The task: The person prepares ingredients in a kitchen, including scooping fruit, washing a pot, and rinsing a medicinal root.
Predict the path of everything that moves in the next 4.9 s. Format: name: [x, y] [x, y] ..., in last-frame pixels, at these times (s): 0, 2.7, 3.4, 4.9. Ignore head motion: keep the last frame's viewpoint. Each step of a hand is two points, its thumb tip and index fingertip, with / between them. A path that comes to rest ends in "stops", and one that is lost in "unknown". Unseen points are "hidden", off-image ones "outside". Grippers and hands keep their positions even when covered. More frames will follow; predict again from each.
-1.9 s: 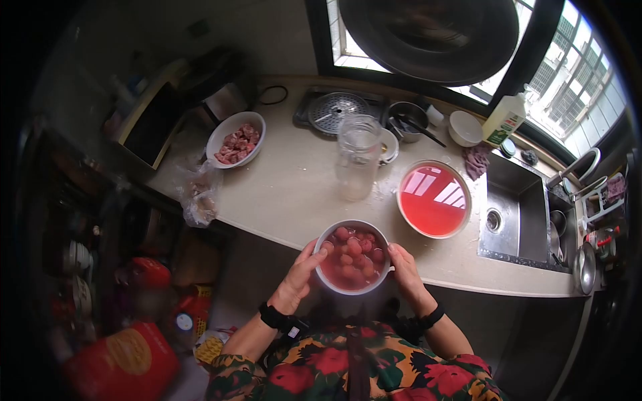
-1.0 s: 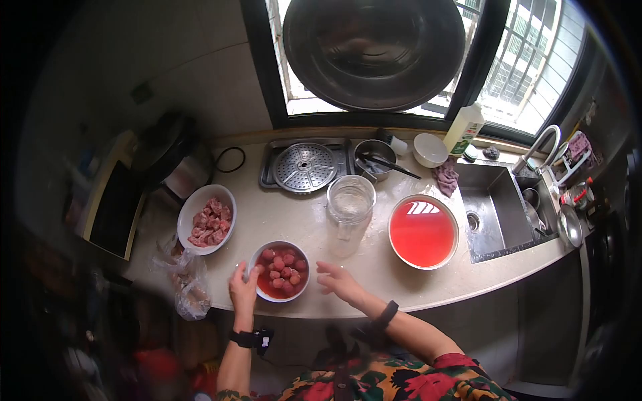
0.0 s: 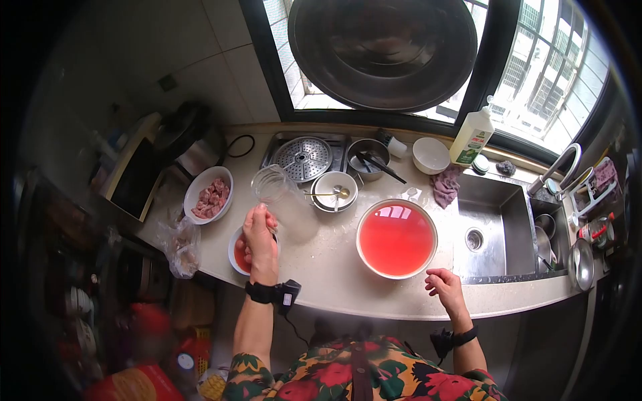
white pitcher lid: hidden [587, 218] [589, 216] [563, 249]
left hand: [259, 203]/[264, 213] [466, 268]/[458, 258] [586, 238]/[583, 234] [556, 245]/[552, 246]
right hand: [432, 274]/[427, 271] [569, 226]/[568, 224] [586, 220]/[585, 217] [582, 274]/[585, 265]

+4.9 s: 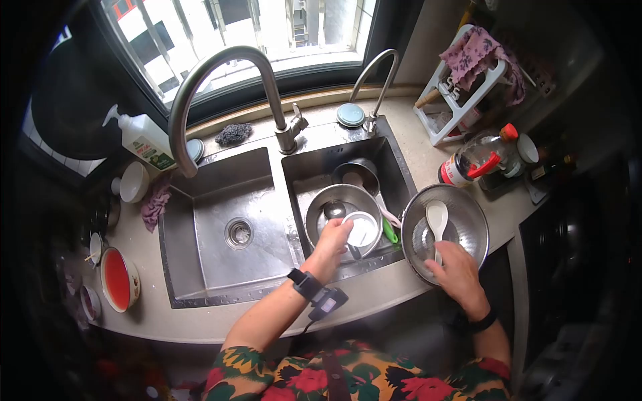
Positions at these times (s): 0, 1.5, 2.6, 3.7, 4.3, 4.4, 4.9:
white pitcher lid: [360, 230] [350, 257] [123, 363] [64, 295] [50, 252] [53, 255] [57, 254]
stainless steel basin: [444, 233] [342, 217] [331, 225] stops
white rice paddle: [437, 227] [328, 218] [154, 388] hidden hidden hidden hidden
left hand: [352, 220]/[352, 221] [346, 245]/[343, 244] [113, 355]/[117, 350] [70, 303]/[71, 300] [63, 289]/[63, 282] [62, 283]/[63, 274] [68, 280]/[70, 276]
right hand: [435, 264]/[443, 245] [381, 210]/[387, 193] [129, 370]/[106, 349] [64, 301]/[59, 280] [49, 260]/[52, 247] [51, 261]/[53, 247] [55, 258]/[54, 244]

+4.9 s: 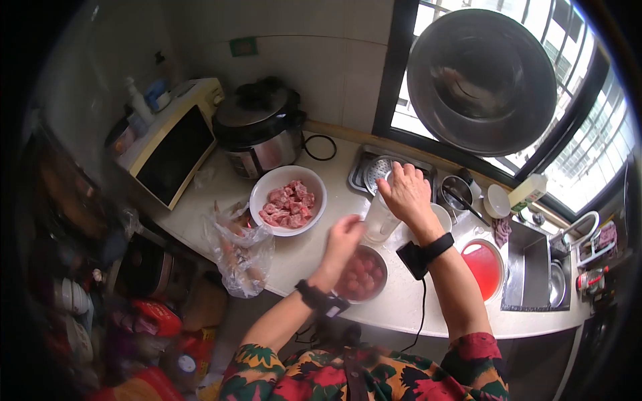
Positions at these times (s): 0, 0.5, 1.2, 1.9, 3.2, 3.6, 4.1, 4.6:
small white bowl of red fruit: [360, 274] [360, 274] [360, 274] [354, 267] [330, 244] stops
clear glass pitcher: [380, 216] [380, 216] [390, 192] [333, 174] [335, 179] stops
white pitcher lid: [391, 180] [398, 183] [396, 174] [335, 155] stops
clear plastic bag: [241, 253] [241, 253] [241, 253] [241, 253] [241, 253] [241, 253] [241, 253] [222, 254]
left hand: [346, 223]/[345, 219] [281, 227]/[279, 222] [273, 238]/[274, 241] [335, 277]/[338, 262] [296, 236]/[299, 236] [271, 233]/[278, 235] [264, 266]/[244, 250] [251, 258]/[224, 248]
right hand: [376, 179]/[395, 162] [390, 205]/[421, 174] [390, 215]/[414, 189] [349, 193]/[354, 161] [359, 235]/[349, 232] [356, 237]/[350, 237] [367, 253]/[365, 251] [419, 290]/[418, 287]

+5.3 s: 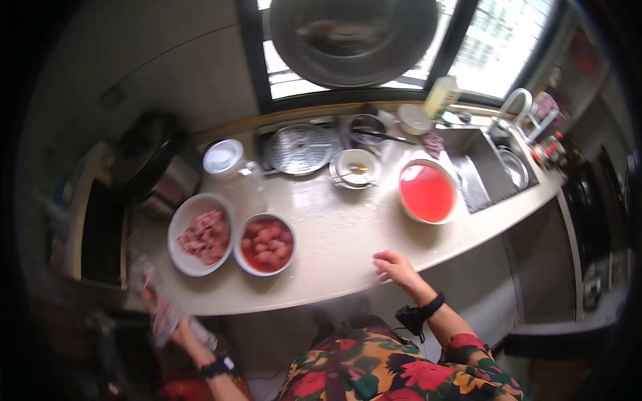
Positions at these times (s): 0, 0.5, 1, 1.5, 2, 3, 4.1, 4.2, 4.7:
clear plastic bag: [164, 309] [332, 284] [502, 184] [478, 166] [509, 157] [510, 161] [503, 157] [506, 152] [488, 193]
thick brown root with red string: hidden hidden [472, 172] [457, 163] [488, 163] hidden hidden hidden [458, 180]
long tapered brown root: [150, 291] [252, 231] [473, 164] [452, 161] [479, 152] hidden [447, 171] stops
left hand: [182, 327]/[162, 318] [373, 323]/[339, 298] [501, 211]/[497, 199] [484, 184]/[473, 178] [513, 176]/[504, 167] [504, 172]/[497, 167] [506, 146]/[505, 146] [511, 142]/[510, 141] [477, 199]/[469, 191]
right hand: [369, 262]/[366, 259] [448, 272]/[440, 264] [516, 234]/[510, 230] [514, 203]/[508, 202] [511, 166]/[504, 163] [512, 153]/[509, 149] [502, 181]/[495, 174] [502, 176]/[497, 168] [499, 208]/[499, 205]

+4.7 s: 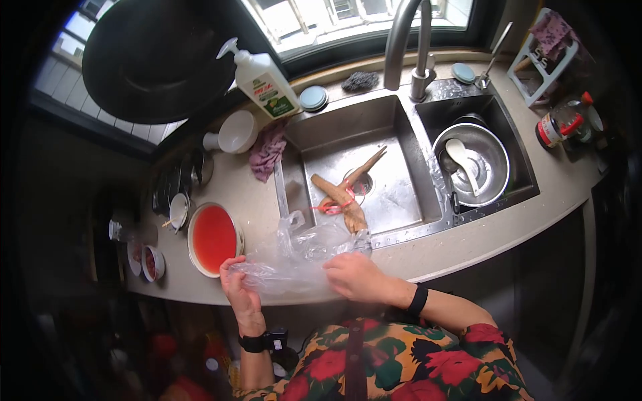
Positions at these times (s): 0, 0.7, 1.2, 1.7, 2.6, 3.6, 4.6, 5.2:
clear plastic bag: [301, 259] [316, 269] [296, 257] [289, 266] [340, 207] [330, 171] stops
thick brown root with red string: [341, 200] [341, 200] [332, 195] [334, 190] [383, 181] stops
large bowl of red juice: [215, 240] [215, 240] [215, 240] [215, 240] [215, 240] [215, 236] [209, 246] [188, 258]
left hand: [245, 271]/[236, 258] [312, 288]/[314, 271] [283, 260]/[278, 244] [264, 259]/[269, 248] [319, 211]/[327, 209] [184, 250]/[190, 246] [181, 251]/[187, 251] [166, 258]/[171, 259]
right hand: [335, 283]/[340, 279] [306, 281]/[303, 276] [343, 207]/[353, 201] [328, 194]/[333, 189] [392, 182]/[394, 166] [248, 205]/[251, 202] [232, 216]/[236, 218] [202, 239]/[206, 240]

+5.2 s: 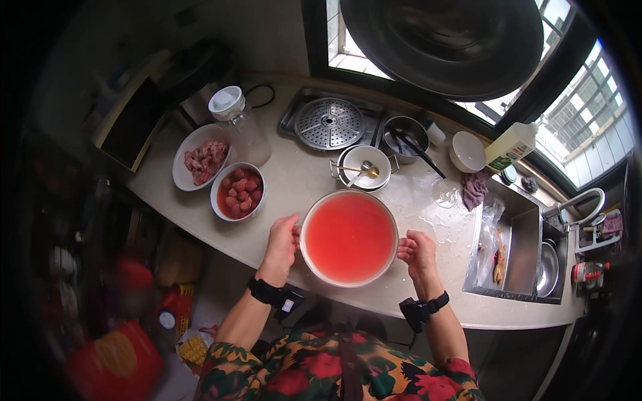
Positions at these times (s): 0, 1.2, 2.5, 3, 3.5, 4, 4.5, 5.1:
large bowl of red juice: [349, 238] [322, 234] stops
purple dishcloth: [475, 188] [475, 188] [432, 245] [419, 268] [486, 296] [455, 229] [522, 246] [535, 242]
left hand: [291, 215]/[294, 218] [345, 257]/[335, 241] [431, 270]/[437, 256] [424, 306]/[429, 291] [476, 317]/[483, 310] [444, 241]/[451, 232] [524, 244]/[523, 238] [535, 238]/[534, 235]
right hand: [407, 230]/[405, 232] [443, 247]/[438, 245] [499, 268]/[496, 266] [502, 272]/[498, 270] [509, 274]/[505, 272] [531, 265]/[528, 263] [562, 199]/[560, 197] [539, 245]/[539, 231]

